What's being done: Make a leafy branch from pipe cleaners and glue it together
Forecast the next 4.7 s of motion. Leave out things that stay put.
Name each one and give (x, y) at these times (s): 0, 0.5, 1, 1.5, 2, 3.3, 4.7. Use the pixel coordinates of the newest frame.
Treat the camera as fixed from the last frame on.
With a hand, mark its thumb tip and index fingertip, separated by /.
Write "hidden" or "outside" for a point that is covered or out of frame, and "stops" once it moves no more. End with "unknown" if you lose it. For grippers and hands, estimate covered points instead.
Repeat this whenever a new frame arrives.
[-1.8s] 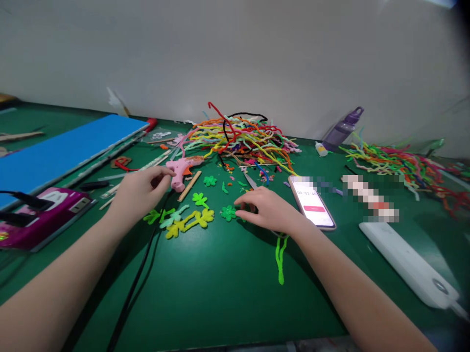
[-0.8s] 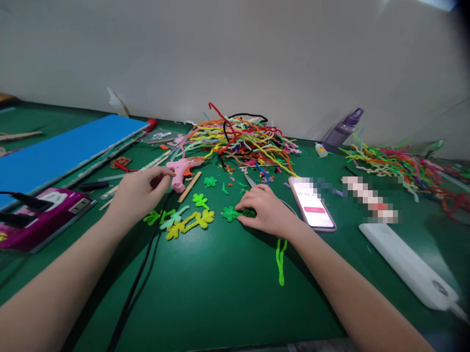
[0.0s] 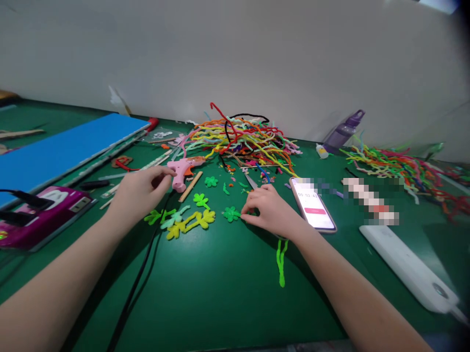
yellow pipe cleaner leaf: (203, 219) (203, 219) (203, 219) (198, 221) (217, 180) (242, 198) (239, 203)
right hand: (243, 215)/(244, 218) (243, 214)/(243, 219) (242, 208)/(244, 208) (205, 226)/(209, 230) (229, 186)/(229, 186) (249, 200)/(249, 206) (247, 204)/(240, 205)

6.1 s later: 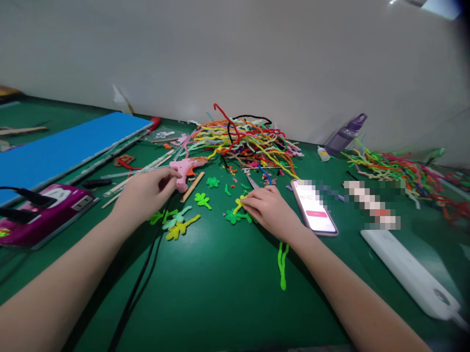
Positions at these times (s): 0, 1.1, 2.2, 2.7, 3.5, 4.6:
right hand: (246, 205)/(240, 203) (245, 200)/(242, 205) (244, 213)/(242, 209) (242, 218)/(241, 210) (242, 218)/(242, 211) (247, 211)/(244, 209)

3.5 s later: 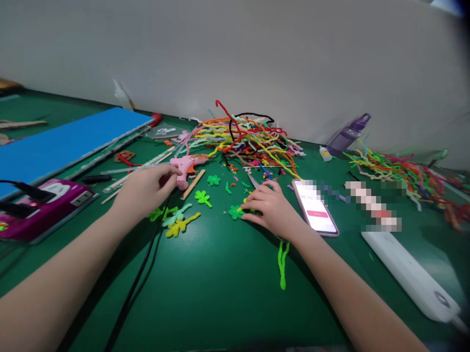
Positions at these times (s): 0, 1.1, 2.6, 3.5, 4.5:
green pipe cleaner leaf: (235, 211) (229, 210) (223, 213) stops
green pipe cleaner leaf: hidden (249, 219) (241, 225) stops
right hand: (242, 216)/(243, 210) (247, 210)/(245, 207) (239, 204)/(230, 202) (210, 201)/(202, 199) (208, 198)/(208, 192)

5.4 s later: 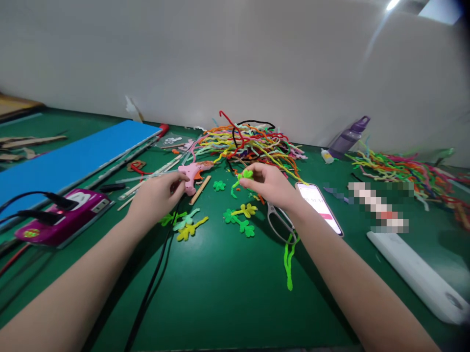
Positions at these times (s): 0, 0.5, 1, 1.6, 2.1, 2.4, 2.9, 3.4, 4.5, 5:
lime green pipe cleaner leaf: (244, 177) (236, 196) (236, 200) stops
mint pipe cleaner leaf: (185, 221) (185, 221) (185, 221) (185, 221) (185, 221) (185, 221) (185, 221) (185, 221) (192, 253) (194, 254)
yellow pipe cleaner leaf: (188, 231) (188, 231) (188, 231) (188, 231) (188, 231) (188, 231) (188, 231) (188, 231) hidden (217, 255)
right hand: (240, 182)/(243, 178) (238, 190)/(235, 191) (236, 193)/(237, 193) (234, 195)/(236, 195) (235, 194)/(235, 193) (234, 196)/(234, 195) (231, 204)/(231, 205) (232, 205)/(232, 206) (193, 280)/(197, 283) (215, 285)/(219, 288)

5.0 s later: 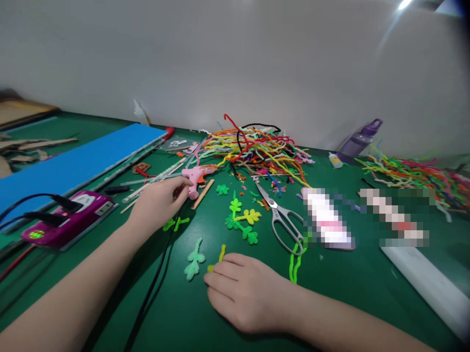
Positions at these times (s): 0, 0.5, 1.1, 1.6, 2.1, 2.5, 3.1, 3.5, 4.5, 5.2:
pink hot glue gun: (195, 176) (195, 176) (195, 176) (193, 176) (194, 175) (192, 157) (194, 149) (194, 158) (199, 233) (192, 232)
left hand: (188, 189)/(191, 187) (185, 186)/(183, 189) (173, 179)/(172, 187) (184, 185)/(182, 196) (189, 185)/(189, 192) (183, 175)/(185, 177) (182, 173)/(183, 169) (179, 180)/(202, 182) (186, 258)/(210, 252) (171, 257)/(197, 251)
right hand: (215, 298)/(218, 301) (216, 292)/(211, 288) (194, 195)/(204, 197) (191, 196)/(198, 193) (189, 191)/(193, 191) (187, 179)/(190, 180) (178, 178)/(183, 169) (176, 196)/(176, 182) (161, 326)/(165, 274) (168, 303)/(161, 277)

